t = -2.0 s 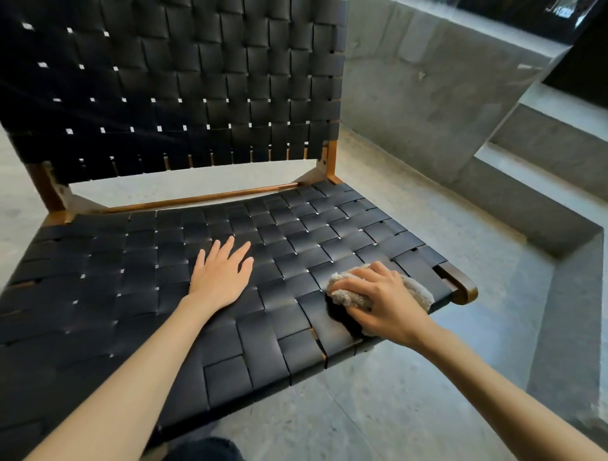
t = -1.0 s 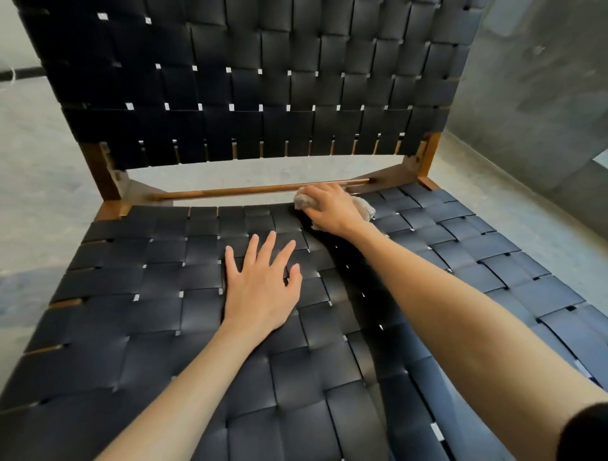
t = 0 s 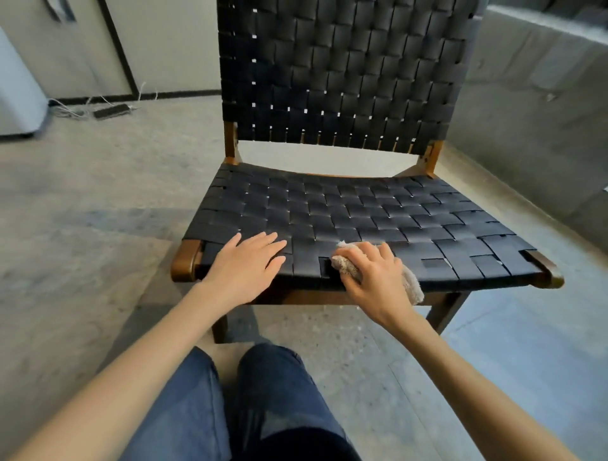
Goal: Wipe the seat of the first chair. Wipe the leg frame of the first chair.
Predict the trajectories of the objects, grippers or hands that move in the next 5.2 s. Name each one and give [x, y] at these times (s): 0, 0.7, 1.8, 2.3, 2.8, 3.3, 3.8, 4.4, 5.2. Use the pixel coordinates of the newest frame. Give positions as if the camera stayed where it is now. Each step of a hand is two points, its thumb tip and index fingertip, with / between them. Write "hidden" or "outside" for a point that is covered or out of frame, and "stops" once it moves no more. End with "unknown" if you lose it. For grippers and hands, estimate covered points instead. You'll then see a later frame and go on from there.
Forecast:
gray-beige cleaning cloth: [378, 273] [188, 275] [353, 269] [471, 275] [536, 264] [535, 291] [396, 329] [320, 357] [199, 294]
left hand: [283, 252]/[287, 233] [118, 306]/[123, 272] [302, 254]/[303, 224] [414, 282]/[409, 247] [417, 286]/[413, 246] [413, 290]/[402, 254] [357, 330]/[380, 321] [302, 340]/[290, 317] [154, 292]/[124, 291]
right hand: [342, 271]/[335, 254] [168, 278]/[148, 245] [341, 292]/[351, 257] [459, 280]/[466, 263] [533, 251]/[536, 249] [541, 279]/[566, 278] [398, 313]/[413, 310] [335, 334]/[335, 333] [244, 283]/[246, 278]

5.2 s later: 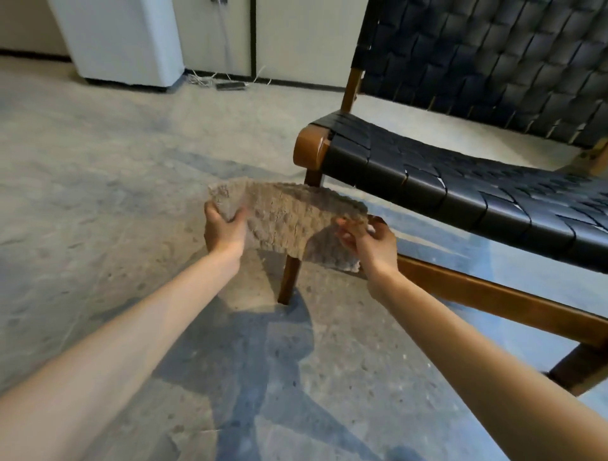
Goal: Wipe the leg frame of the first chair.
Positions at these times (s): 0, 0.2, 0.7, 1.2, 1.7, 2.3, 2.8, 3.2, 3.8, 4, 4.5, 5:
gray-beige cleaning cloth: [290, 221] [305, 207] [316, 197] [309, 218] [299, 272] [346, 295] [377, 278] [371, 261] [359, 259] [380, 266] [525, 310] [557, 320]
left hand: [243, 203]/[213, 196] [275, 188]/[256, 177] [305, 180]/[292, 161] [297, 221]/[302, 210] [286, 276]/[284, 256] [328, 297]/[315, 285] [328, 237]/[326, 237] [336, 265]/[337, 237] [334, 282]/[335, 244] [346, 291]/[350, 250] [508, 309]/[519, 278] [540, 329]/[549, 303]
right hand: [347, 218]/[350, 217] [338, 207]/[334, 200] [310, 213]/[311, 189] [311, 245]/[315, 212] [310, 290]/[309, 261] [395, 277]/[398, 288] [442, 266]/[436, 278] [397, 263]/[419, 231] [374, 299]/[380, 259] [388, 301]/[397, 262] [529, 339]/[539, 301] [555, 341]/[570, 310]

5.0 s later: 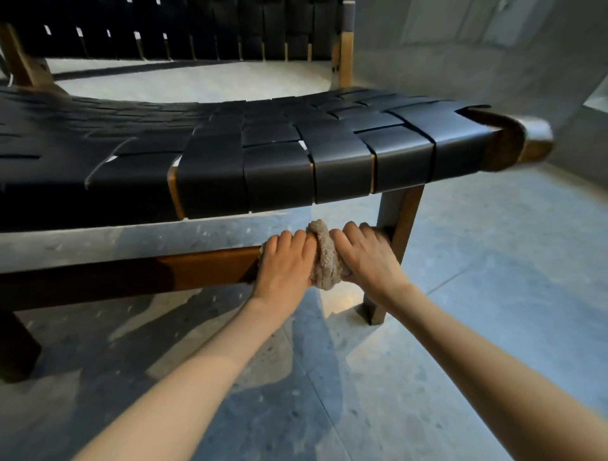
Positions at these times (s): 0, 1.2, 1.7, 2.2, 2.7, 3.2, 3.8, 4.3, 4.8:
gray-beige cleaning cloth: [324, 255] [376, 285] [376, 294] [395, 250] [390, 221] [393, 207] [389, 215] [381, 296] [377, 318]
left hand: [309, 272]/[305, 242] [354, 284]/[347, 276] [377, 289]/[369, 279] [406, 259]/[397, 251] [403, 230]/[396, 207] [406, 225]/[399, 194] [397, 239]/[395, 214] [382, 312]/[380, 289] [373, 305]/[373, 294]
right hand: [336, 275]/[335, 239] [407, 276]/[399, 260] [395, 286]/[383, 267] [415, 252]/[407, 239] [414, 227]/[402, 210] [414, 217]/[408, 198] [406, 225]/[411, 195] [393, 289]/[391, 266] [387, 302]/[388, 292]

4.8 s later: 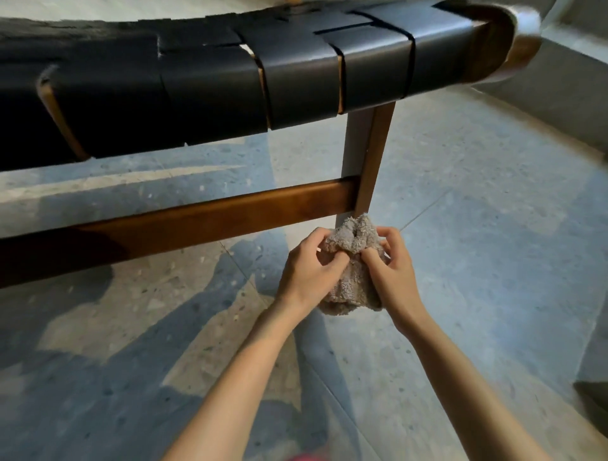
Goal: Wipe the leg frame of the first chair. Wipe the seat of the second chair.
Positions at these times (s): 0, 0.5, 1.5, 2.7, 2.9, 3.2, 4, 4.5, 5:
gray-beige cleaning cloth: [352, 264] [318, 303] hidden hidden hidden hidden hidden outside outside
left hand: [348, 251]/[347, 240] [296, 319]/[312, 285] unknown
right hand: [362, 247]/[362, 236] [332, 319]/[334, 285] unknown

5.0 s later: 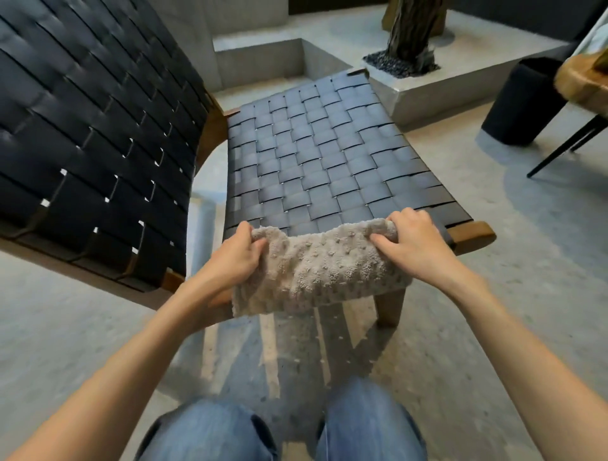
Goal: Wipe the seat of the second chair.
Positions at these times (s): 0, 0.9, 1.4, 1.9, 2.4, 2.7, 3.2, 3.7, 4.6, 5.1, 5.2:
gray-beige cleaning cloth: [321, 266] [452, 317] [462, 250] [440, 247] [440, 244] [453, 241] [383, 256] [345, 263] [421, 250] [440, 243] [413, 253]
left hand: [266, 236]/[254, 243] [397, 241]/[451, 283] [348, 264]/[360, 243] [331, 274]/[352, 243] [329, 277]/[355, 245] [325, 279]/[351, 245] [281, 295]/[299, 256] [258, 298]/[272, 260] [301, 294]/[317, 254] [302, 299]/[317, 259] [297, 302]/[312, 262]
right hand: [371, 231]/[386, 233] [443, 310]/[477, 295] [421, 260]/[458, 235] [418, 265]/[425, 224] [417, 270]/[412, 223] [438, 243]/[425, 222] [373, 271]/[345, 257] [319, 270]/[311, 248] [376, 249]/[397, 242] [416, 235]/[427, 237] [387, 249]/[397, 250]

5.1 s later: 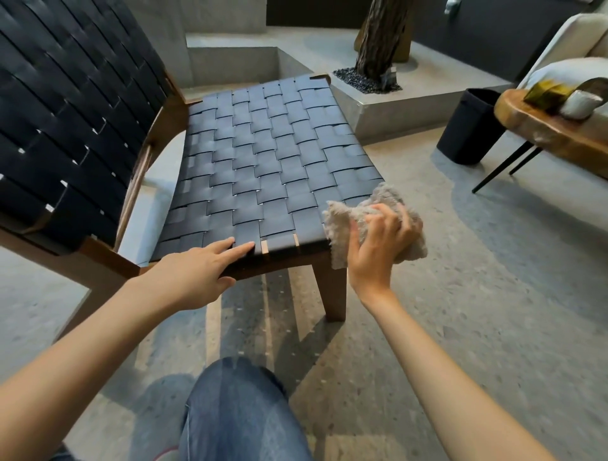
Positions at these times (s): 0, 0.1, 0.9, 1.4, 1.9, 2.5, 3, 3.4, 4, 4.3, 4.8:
gray-beige cleaning cloth: [374, 226] [350, 234] [232, 250] [210, 262] [175, 274] [176, 275] [246, 257] [107, 277] [121, 290] [108, 307] [88, 298]
left hand: [238, 274]/[257, 235] [233, 277]/[252, 239] [66, 289]/[37, 270] [56, 257]/[38, 239] [55, 257]/[36, 239] [36, 262]/[37, 239] [60, 263]/[41, 239] outside/[21, 237] [74, 316]/[63, 271] [52, 292]/[54, 297] outside
right hand: [353, 217]/[363, 220] [325, 229]/[336, 231] [216, 297]/[187, 253] [213, 276]/[164, 261] [141, 295]/[143, 258] [152, 279]/[150, 270] [238, 267]/[214, 237] [85, 287]/[94, 218] [113, 295]/[95, 235] [78, 319]/[69, 245] [145, 257]/[142, 250]

